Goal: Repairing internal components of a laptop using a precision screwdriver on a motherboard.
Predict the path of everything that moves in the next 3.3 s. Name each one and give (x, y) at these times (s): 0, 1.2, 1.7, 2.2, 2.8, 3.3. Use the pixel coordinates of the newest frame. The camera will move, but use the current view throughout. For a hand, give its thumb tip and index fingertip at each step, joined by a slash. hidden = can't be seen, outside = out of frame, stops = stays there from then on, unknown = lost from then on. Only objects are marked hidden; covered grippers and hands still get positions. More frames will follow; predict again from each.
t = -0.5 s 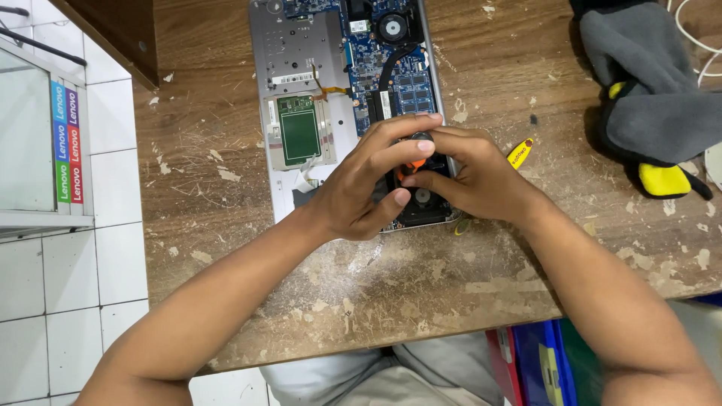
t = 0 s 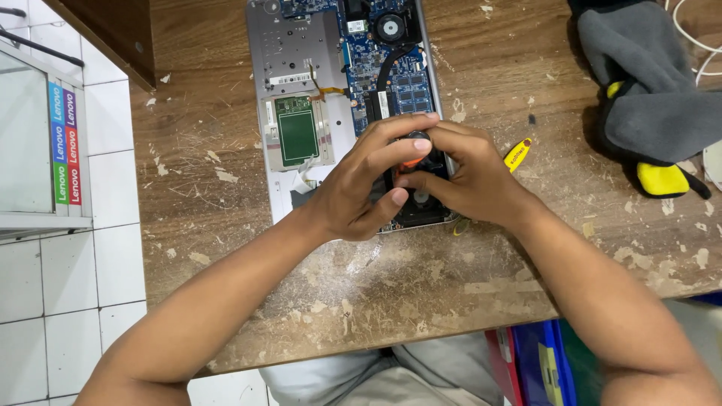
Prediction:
right hand: (400, 177)/(404, 164) (416, 180)/(402, 174) (411, 177)/(400, 171) stops

